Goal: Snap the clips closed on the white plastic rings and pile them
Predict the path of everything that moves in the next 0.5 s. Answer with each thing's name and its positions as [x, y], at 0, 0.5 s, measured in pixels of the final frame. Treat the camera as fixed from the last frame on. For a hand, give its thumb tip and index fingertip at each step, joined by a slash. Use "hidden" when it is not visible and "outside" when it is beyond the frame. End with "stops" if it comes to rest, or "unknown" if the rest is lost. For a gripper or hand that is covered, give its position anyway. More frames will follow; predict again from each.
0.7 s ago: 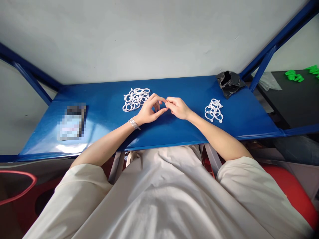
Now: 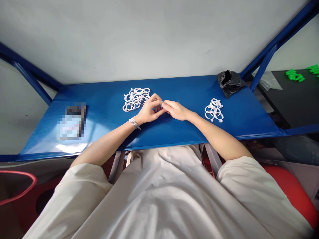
left hand: [167, 110]/[165, 106] [162, 104]/[159, 103]
right hand: [159, 103]/[166, 110] [162, 102]/[164, 103]

